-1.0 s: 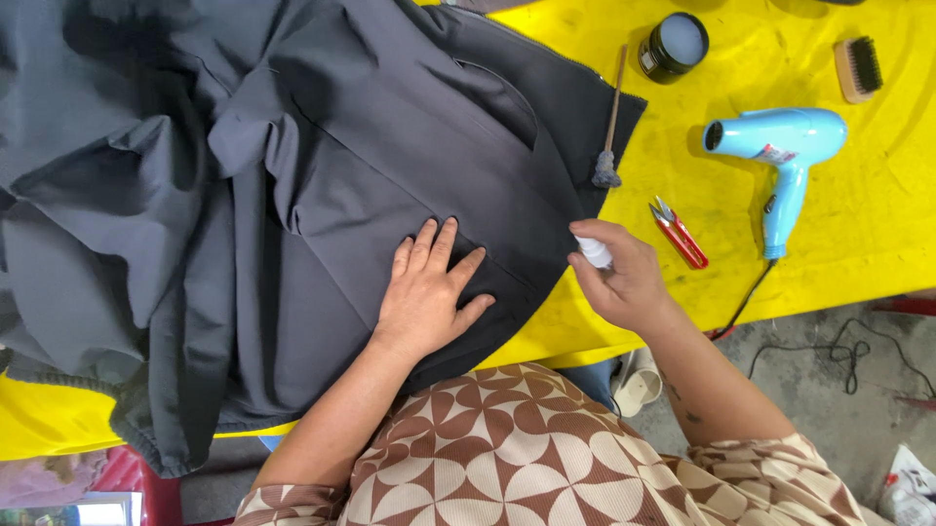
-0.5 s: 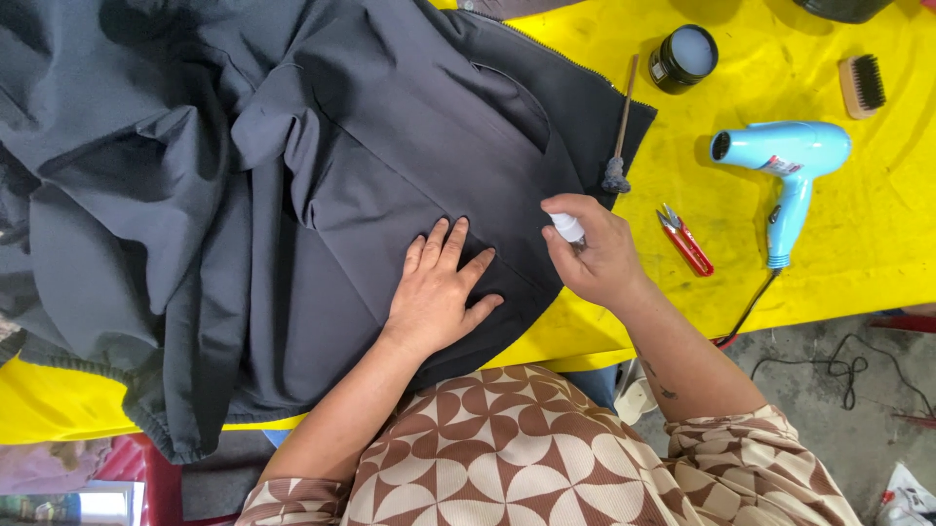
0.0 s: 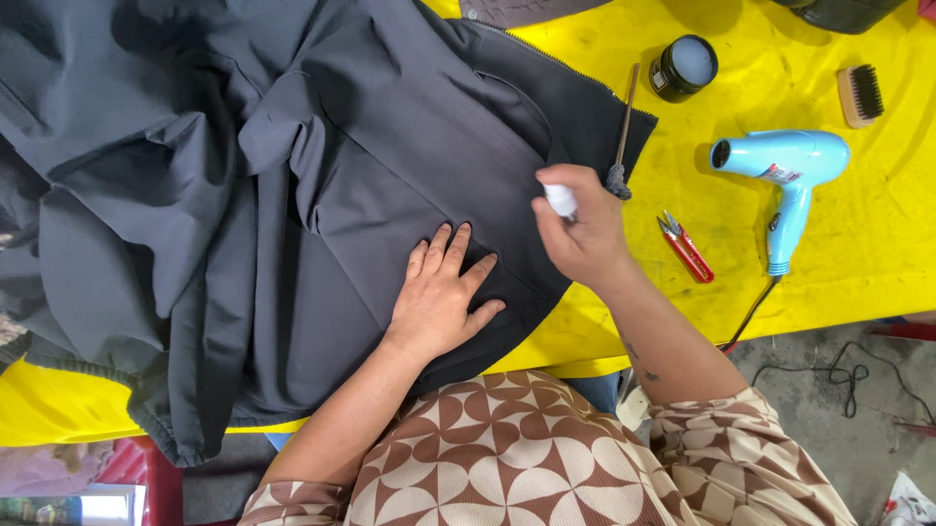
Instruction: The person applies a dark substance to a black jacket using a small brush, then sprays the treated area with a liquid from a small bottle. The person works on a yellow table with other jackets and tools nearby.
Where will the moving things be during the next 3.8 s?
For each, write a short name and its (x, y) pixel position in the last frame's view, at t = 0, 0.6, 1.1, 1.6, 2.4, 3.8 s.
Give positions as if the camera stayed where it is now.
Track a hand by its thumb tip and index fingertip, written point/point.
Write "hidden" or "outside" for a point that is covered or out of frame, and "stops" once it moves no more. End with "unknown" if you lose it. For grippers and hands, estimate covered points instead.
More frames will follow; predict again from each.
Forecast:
small white spray bottle: (562, 202) (743, 112) (754, 84) (742, 94) stops
wooden applicator stick with gray cloth tip: (624, 134) (624, 134) (624, 134) (624, 134) (593, 125) (498, 100)
right hand: (544, 202)/(540, 174) (699, 115)/(722, 95) (730, 89)/(752, 75) (721, 95)/(768, 62) (607, 190)/(617, 176) (453, 173)/(473, 159)

